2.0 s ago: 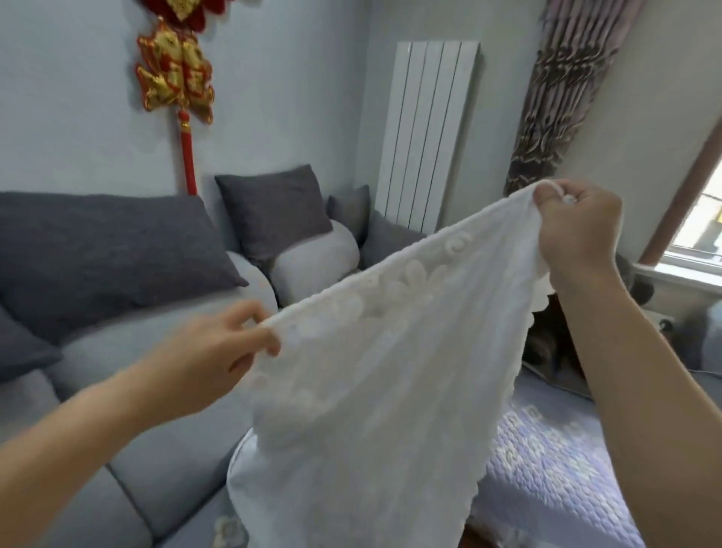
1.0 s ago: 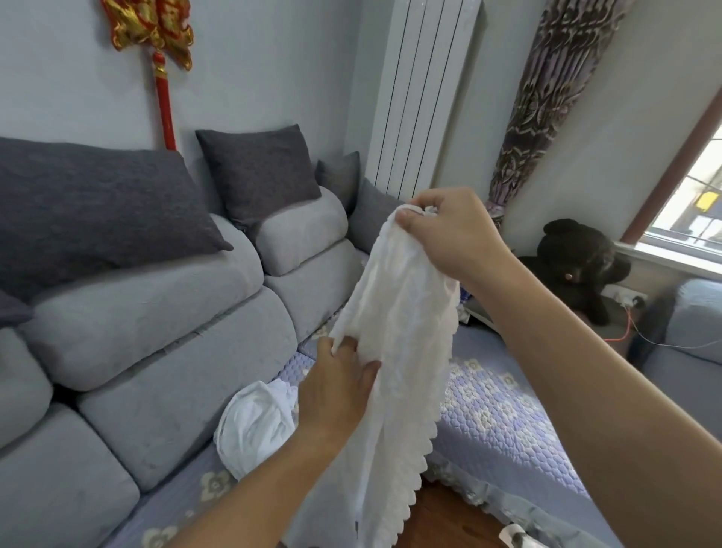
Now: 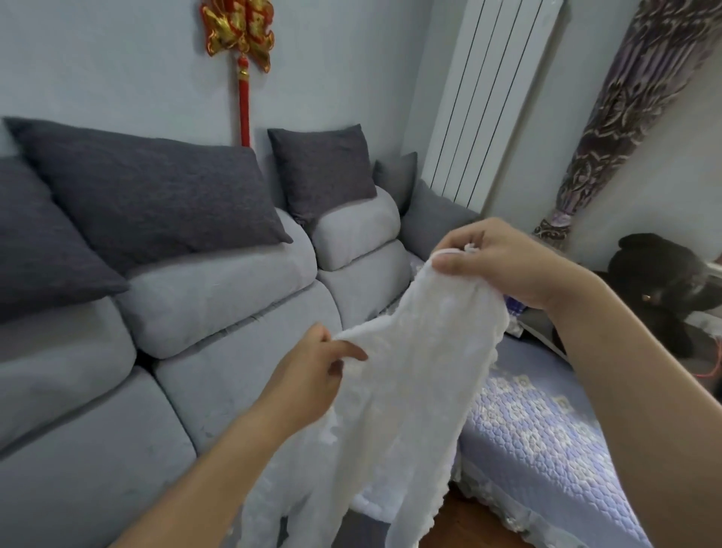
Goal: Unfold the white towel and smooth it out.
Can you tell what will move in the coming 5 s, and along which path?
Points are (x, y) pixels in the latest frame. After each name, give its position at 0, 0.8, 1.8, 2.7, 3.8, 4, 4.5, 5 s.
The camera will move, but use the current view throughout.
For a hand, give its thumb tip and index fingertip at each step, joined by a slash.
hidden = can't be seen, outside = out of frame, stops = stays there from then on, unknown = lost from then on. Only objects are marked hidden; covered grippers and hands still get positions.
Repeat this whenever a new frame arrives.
white embossed towel with scalloped edges: (400, 390) (428, 401) (407, 396) (402, 417) (408, 414) (407, 415) (416, 413) (424, 418)
left hand: (341, 360)/(364, 356) (412, 360)/(408, 386) (394, 412)/(371, 377) (349, 478)/(343, 498) (389, 467)/(399, 445) (349, 439)/(356, 415) (365, 435)/(373, 402) (322, 416)/(322, 421)
right hand: (433, 261)/(433, 271) (429, 265)/(427, 273) (430, 259)/(426, 266) (437, 268)/(433, 275) (440, 292)/(435, 297) (453, 291)/(447, 295) (440, 289)/(435, 291) (501, 268)/(497, 270)

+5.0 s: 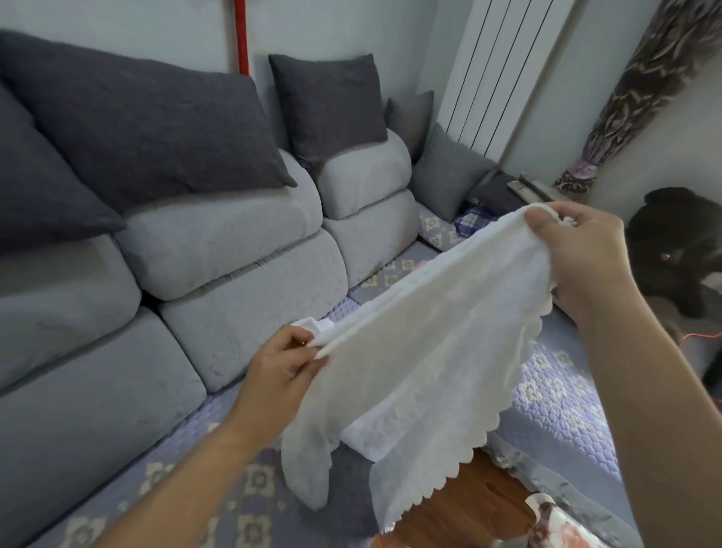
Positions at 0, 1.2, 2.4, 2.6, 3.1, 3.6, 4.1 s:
white embossed towel with scalloped edges: (429, 362) (399, 366) (363, 319) (378, 231) (388, 268) (443, 304) (441, 306)
left hand: (324, 356)/(324, 362) (290, 374)/(270, 371) (251, 227)/(238, 247) outside (377, 101)/(341, 105) (417, 271)/(405, 264) (439, 402)/(423, 423)
right hand: (527, 205)/(522, 207) (513, 218)/(510, 214) (511, 163)/(501, 164) outside (364, 103)/(351, 127) (386, 150)/(387, 170) (421, 142)/(422, 157)

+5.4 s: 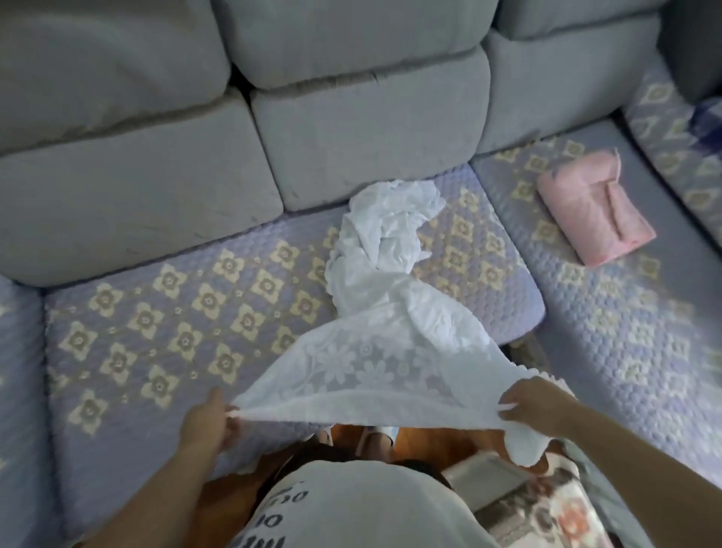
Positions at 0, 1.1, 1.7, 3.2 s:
white embossed towel with scalloped edges: (395, 362) (402, 324) (399, 344) (379, 361)
left hand: (219, 393)/(236, 415) (319, 372)/(341, 365) (377, 346)/(380, 353) (187, 314)/(207, 313)
right hand: (498, 414)/(500, 409) (429, 314)/(428, 321) (383, 355)/(375, 369) (514, 417)/(504, 415)

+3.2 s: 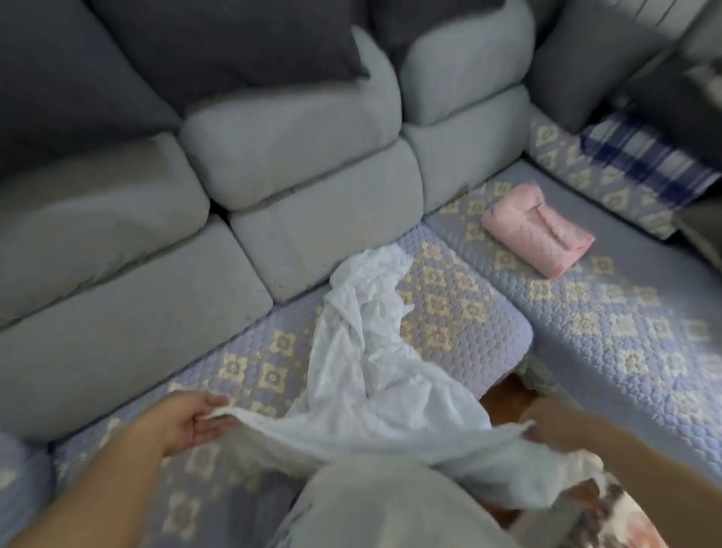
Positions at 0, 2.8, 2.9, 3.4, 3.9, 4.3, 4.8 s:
white embossed towel with scalloped edges: (389, 412) outside (671, 201) (592, 283) (593, 282) (601, 278) (605, 228)
left hand: (209, 418)/(227, 412) (442, 108)/(470, 99) (435, 181)/(455, 173) (394, 280)/(400, 273) (431, 249)/(446, 251) (437, 234)/(457, 236) (543, 280)/(566, 282)
right hand: (521, 430)/(514, 431) outside outside outside (675, 443)/(680, 454) outside (605, 284)/(606, 277)

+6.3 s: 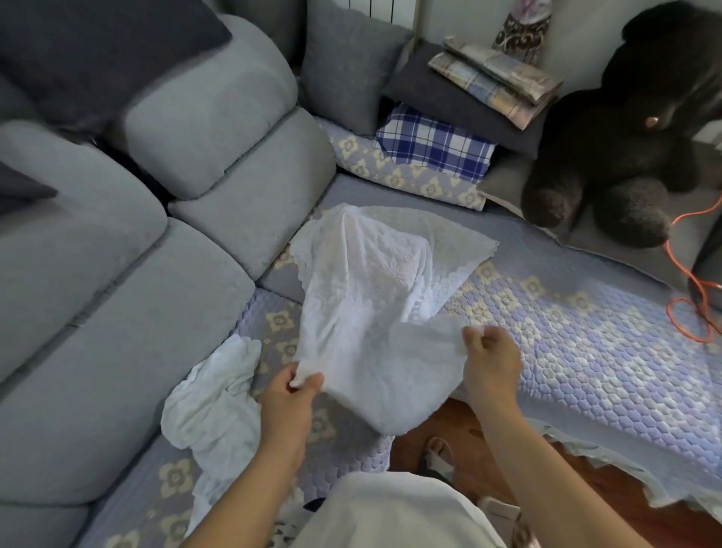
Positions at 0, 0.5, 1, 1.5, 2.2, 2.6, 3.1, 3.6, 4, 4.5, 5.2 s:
white embossed towel with scalloped edges: (372, 305) (377, 293) (381, 291) (390, 283) (432, 267) (399, 268) (388, 275) (392, 281) (398, 289) (393, 315) (387, 327)
left hand: (320, 374)/(314, 366) (368, 361)/(374, 380) (374, 360)/(387, 384) (369, 341)/(360, 350) (418, 176)/(420, 176) (338, 180)/(347, 180) (307, 196)/(320, 197) (291, 205)/(301, 207) (276, 266)/(287, 266) (245, 363)/(257, 363) (244, 392)/(254, 390)
right hand: (472, 326)/(469, 339) (377, 356)/(375, 361) (384, 359)/(376, 364) (419, 314)/(377, 335) (413, 373)/(429, 364) (474, 382)/(472, 374) (460, 430)/(450, 395) (455, 383)/(459, 393) (524, 381)/(520, 386) (519, 372)/(519, 366) (532, 385)/(528, 383)

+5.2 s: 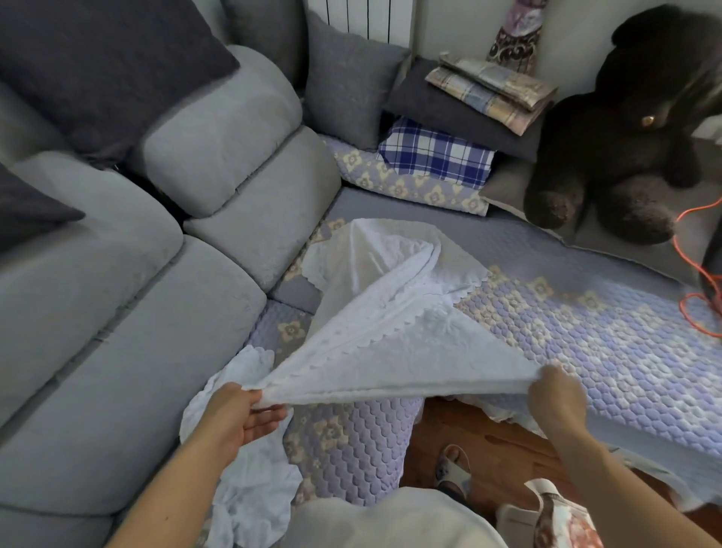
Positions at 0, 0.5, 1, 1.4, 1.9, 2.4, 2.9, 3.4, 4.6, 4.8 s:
white embossed towel with scalloped edges: (395, 328) (399, 318) (365, 30) outside (334, 27) (374, 123) (338, 32) (426, 170) (610, 310) (580, 303)
left hand: (259, 394)/(269, 392) (258, 382)/(261, 363) outside unknown
right hand: (540, 380)/(536, 378) (527, 363)/(540, 377) outside unknown

